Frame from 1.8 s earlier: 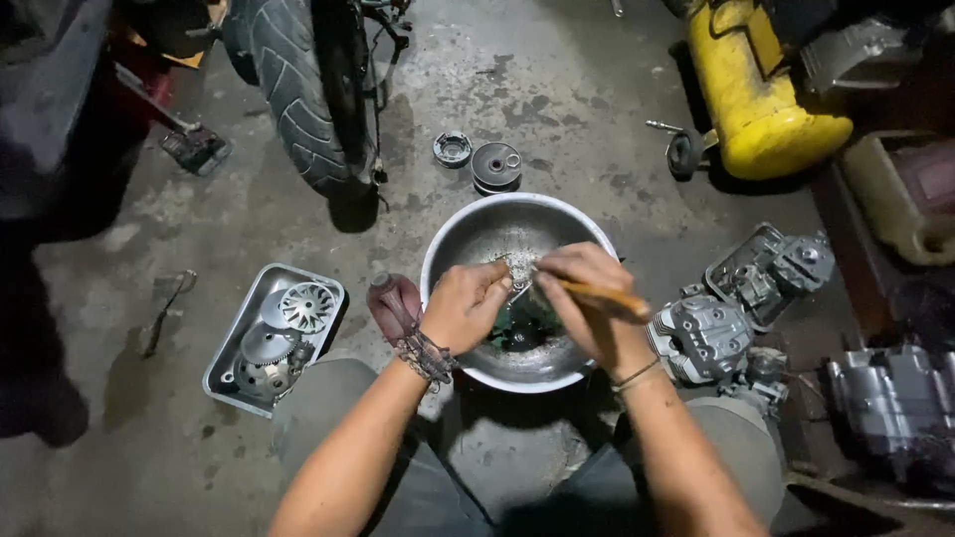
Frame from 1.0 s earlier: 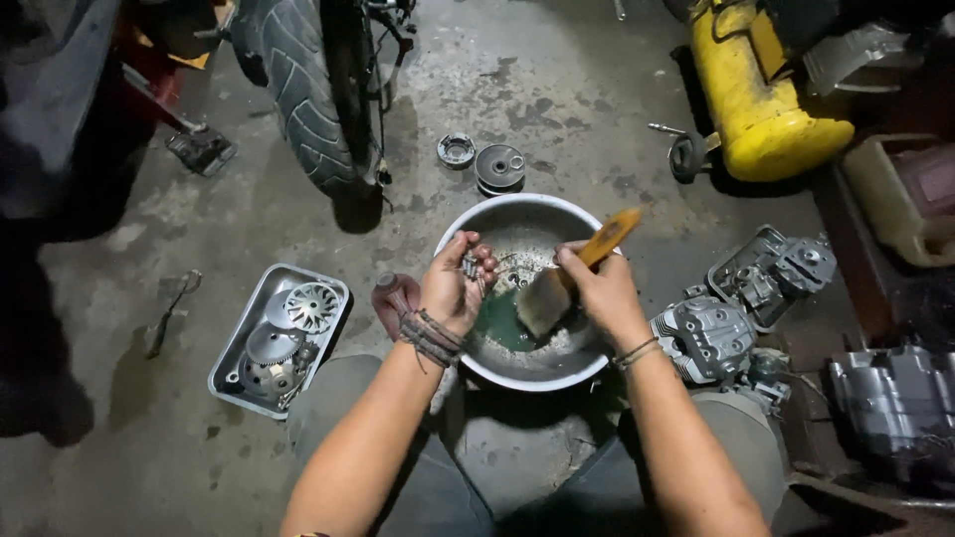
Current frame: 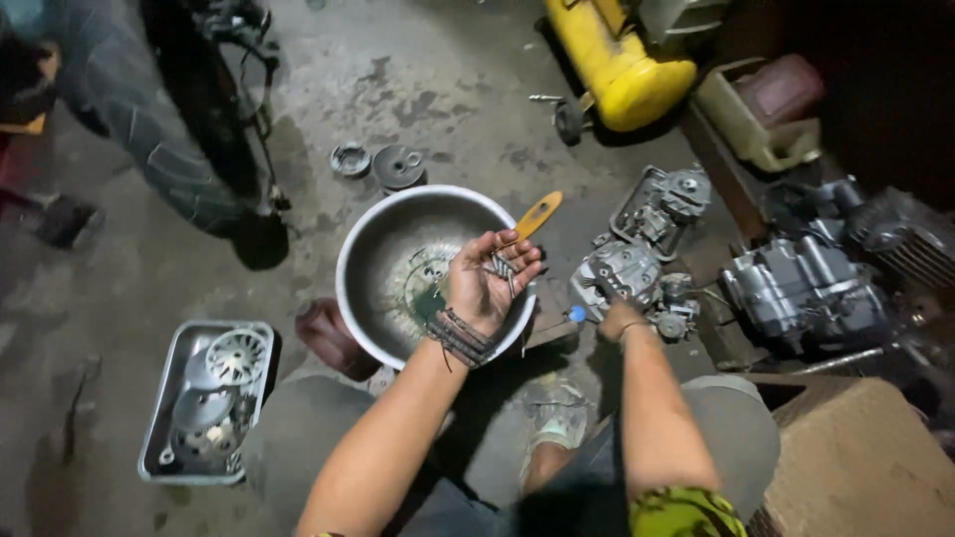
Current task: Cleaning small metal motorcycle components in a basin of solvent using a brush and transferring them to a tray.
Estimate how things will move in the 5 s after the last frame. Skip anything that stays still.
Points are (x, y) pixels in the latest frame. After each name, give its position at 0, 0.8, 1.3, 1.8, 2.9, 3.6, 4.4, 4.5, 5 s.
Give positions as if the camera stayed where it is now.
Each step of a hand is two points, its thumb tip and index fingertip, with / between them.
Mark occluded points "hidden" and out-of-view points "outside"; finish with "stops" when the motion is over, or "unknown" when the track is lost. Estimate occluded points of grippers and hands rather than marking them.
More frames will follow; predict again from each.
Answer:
clear plastic bottle with blue cap: (576, 318) (600, 281) (557, 295) (584, 263) (575, 255) (575, 249) (574, 242) (574, 242) (580, 249)
handful of short metal bolts: (501, 267) (456, 269) (392, 285) (402, 292) (402, 291) (396, 293) (395, 289) stops
left hand: (490, 234)/(515, 234) (428, 231)/(467, 238) (335, 259)/(389, 245) (341, 267)/(401, 253) (342, 261)/(402, 250) (331, 266)/(402, 250) (336, 263)/(402, 246) stops
right hand: (601, 324)/(608, 304) (622, 256)/(630, 255) (471, 264)/(482, 233) (440, 309)/(457, 274) (420, 312)/(447, 279) (415, 292)/(441, 270) (410, 299)/(435, 271) (408, 291)/(434, 272) (431, 303)/(452, 279)

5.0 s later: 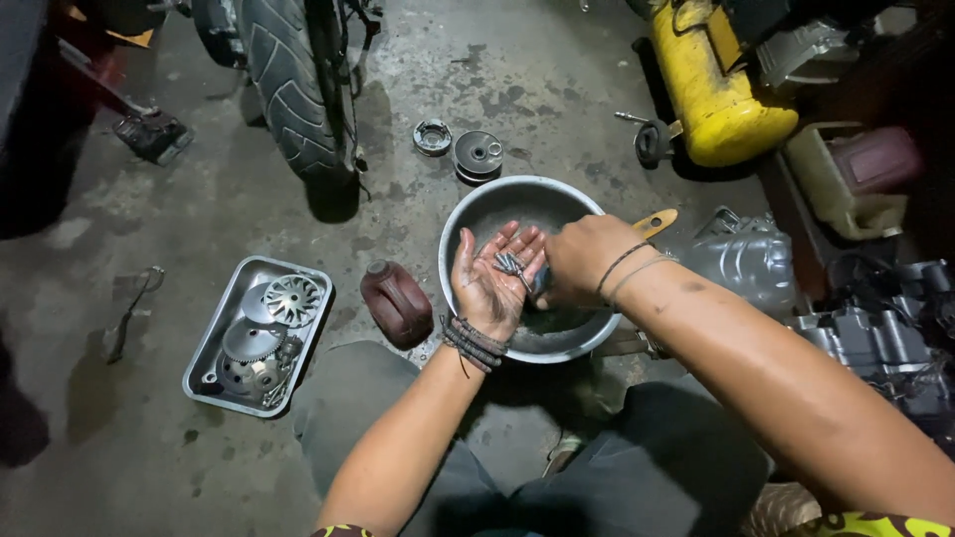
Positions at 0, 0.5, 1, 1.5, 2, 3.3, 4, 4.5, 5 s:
clear plastic bottle with blue cap: (707, 268) (715, 270) (695, 266) (705, 268) (705, 266) (694, 280) (685, 283) (671, 279) (678, 279)
handful of short metal bolts: (509, 264) (510, 264) (507, 264) (516, 270) (523, 275) hidden hidden (530, 246) (433, 281)
left hand: (461, 227)/(515, 226) (461, 228)/(514, 228) (459, 228)/(513, 226) (509, 245)/(518, 236) (513, 253)/(526, 245) (545, 263)/(552, 261) (528, 297)/(513, 301) (534, 225)/(547, 245) (566, 207)/(537, 244)
right hand: (545, 287)/(568, 269) (549, 297)/(572, 277) (525, 279)/(552, 259) (546, 267)/(565, 261) (552, 270)/(569, 266) (690, 213)/(681, 199) (672, 223)/(672, 210) (668, 213)/(656, 194) (675, 212)/(668, 194)

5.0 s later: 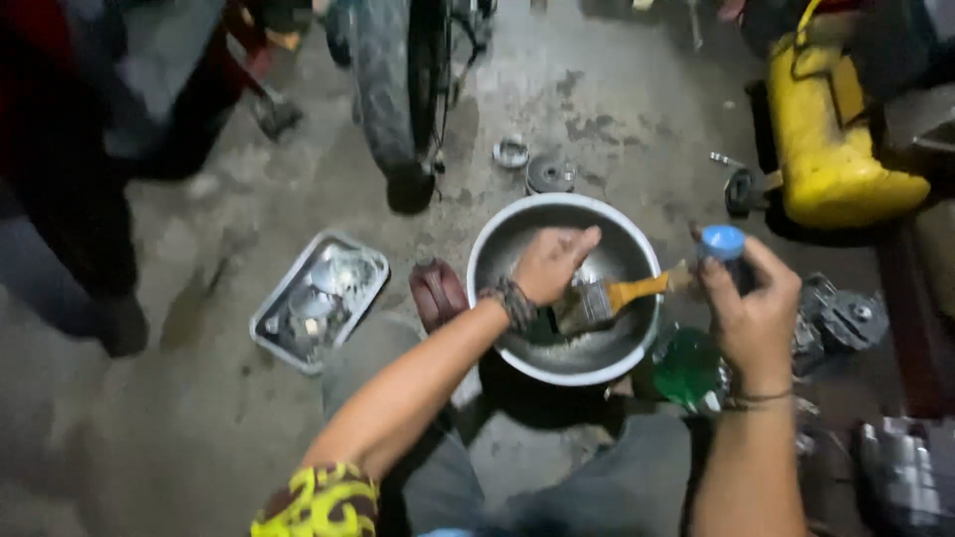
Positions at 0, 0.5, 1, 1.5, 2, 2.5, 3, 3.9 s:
paintbrush with orange wooden handle: (621, 294) (621, 294) (621, 294) (621, 294) (621, 294) (621, 294) (621, 294) (645, 282)
clear plastic bottle with blue cap: (697, 328) (684, 334) (455, 298) (335, 333) (353, 329) (357, 329) (472, 281) (770, 343)
handful of short metal bolts: (461, 279) (366, 292) (277, 304) (333, 335) (317, 336) (300, 346) hidden hidden
left hand: (597, 232)/(563, 263) (575, 223)/(557, 257) (275, 281)/(286, 284) (337, 336)/(338, 326) (322, 341)/(332, 335) (283, 316)/(285, 308) (467, 322)/(500, 241) (620, 323)/(624, 271)
right hand: (704, 257)/(706, 238) (710, 276)/(698, 250) (466, 247)/(475, 244) (342, 305)/(347, 299) (361, 305)/(367, 297) (368, 319)/(371, 301) (511, 255)/(523, 228) (759, 314)/(818, 312)

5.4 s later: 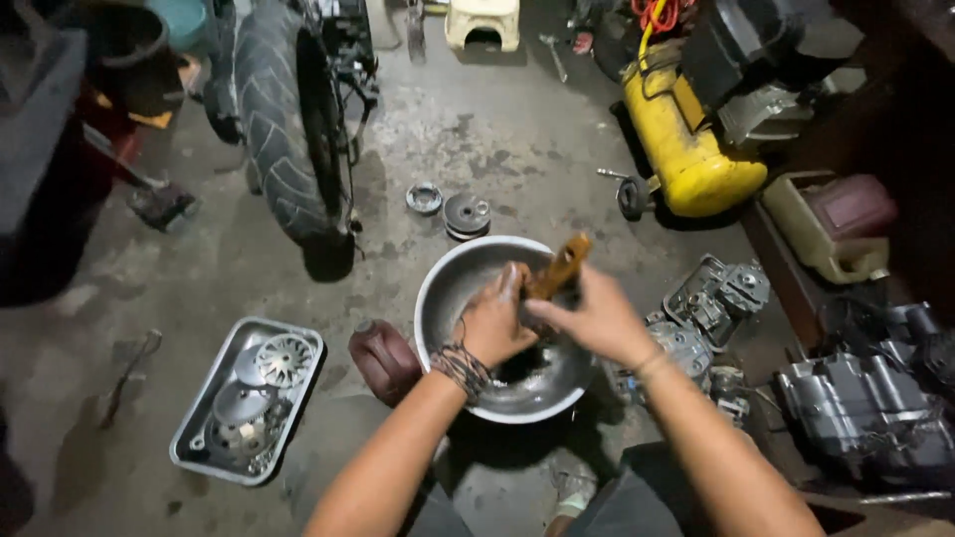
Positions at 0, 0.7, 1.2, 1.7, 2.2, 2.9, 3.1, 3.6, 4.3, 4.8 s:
paintbrush with orange wooden handle: (546, 280) (569, 295) (587, 291) (548, 337) (558, 336) (569, 324) (560, 330) (574, 318) (590, 321) (575, 321)
long thin metal bolt: hidden hidden (508, 292) (481, 302) (491, 302) hidden hidden hidden hidden (503, 315)
left hand: (530, 330)/(526, 283) (516, 322)/(503, 315) (508, 278)/(510, 279) (478, 288)/(486, 282) (478, 285)/(485, 284) (499, 315)/(505, 309) (493, 320)/(495, 317) (484, 329)/(491, 322) (494, 313)/(496, 312) (500, 319)/(503, 319)
right hand: (529, 311)/(542, 279) (574, 286)/(582, 289) (596, 281)/(596, 270) (535, 322)/(530, 317) (555, 315)/(553, 315) (563, 309)/(562, 309) (553, 313)/(551, 311) (569, 303)/(567, 303) (569, 306)/(568, 305) (564, 309)/(565, 308)

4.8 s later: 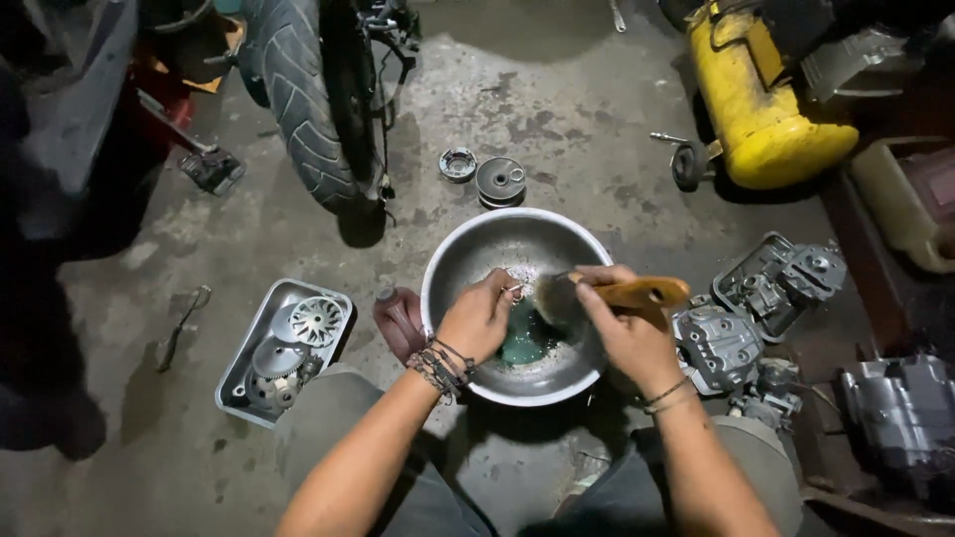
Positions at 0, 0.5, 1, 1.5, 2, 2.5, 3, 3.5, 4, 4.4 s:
paintbrush with orange wooden handle: (607, 297) (603, 301) (626, 299) (592, 311) (601, 307) (622, 300) (660, 296) (659, 289) (616, 302) (658, 287)
long thin metal bolt: (513, 289) hidden hidden hidden (505, 286) (506, 281) (497, 275) (506, 285) (508, 292) (512, 281)
left hand: (509, 294)/(514, 293) (504, 291)/(508, 304) (496, 286)/(506, 284) (493, 297)/(507, 250) (492, 296)/(503, 249) (501, 293)/(520, 267) (511, 277)/(513, 271) (501, 288)/(490, 290) (513, 295)/(506, 302) (494, 286)/(487, 290)
right hand: (575, 287)/(578, 286) (563, 293)/(566, 290) (590, 287)/(591, 286) (549, 303)/(552, 301) (573, 301)/(573, 295) (586, 292)/(587, 289) (617, 273)/(620, 276) (626, 269)/(625, 270) (575, 294)/(573, 292) (626, 269)/(627, 268)

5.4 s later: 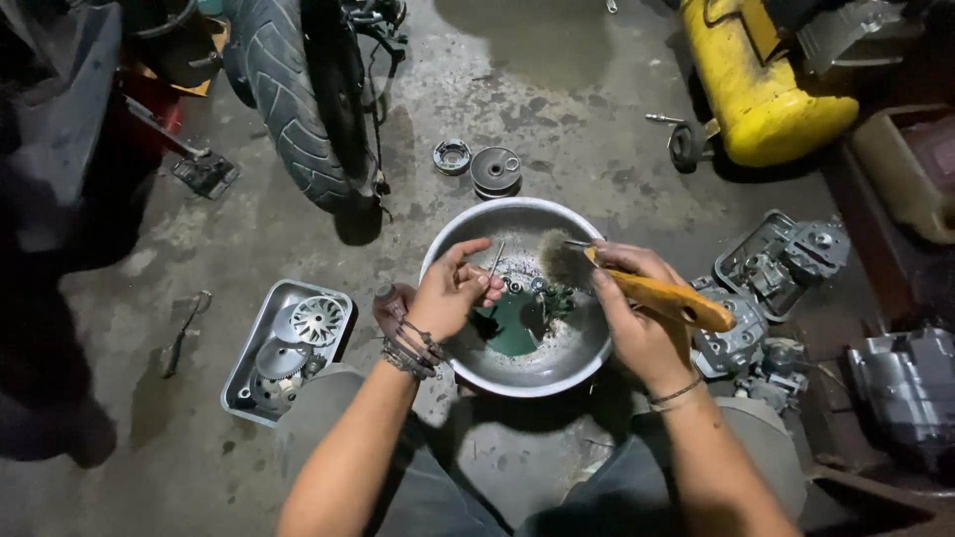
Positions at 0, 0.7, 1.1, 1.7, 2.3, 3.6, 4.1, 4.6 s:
paintbrush with orange wooden handle: (633, 285) (607, 271) (628, 253) (621, 260) (618, 259) (367, 361) (387, 360) (453, 351)
long thin metal bolt: (495, 261) (495, 263) (474, 250) (476, 257) (478, 246) hidden hidden hidden
left hand: (483, 279)/(484, 241) (485, 280)/(479, 233) (468, 268)/(473, 231) (476, 260)/(484, 250) (492, 258)/(491, 246) (297, 402)/(308, 395) (274, 406)/(285, 394) (314, 287)/(322, 278)
right hand: (595, 267)/(596, 258) (579, 270)/(583, 258) (610, 245)/(611, 239) (604, 249)/(603, 246) (602, 249)/(602, 243) (348, 363)/(354, 349) (369, 362)/(372, 348) (421, 351)/(411, 330)

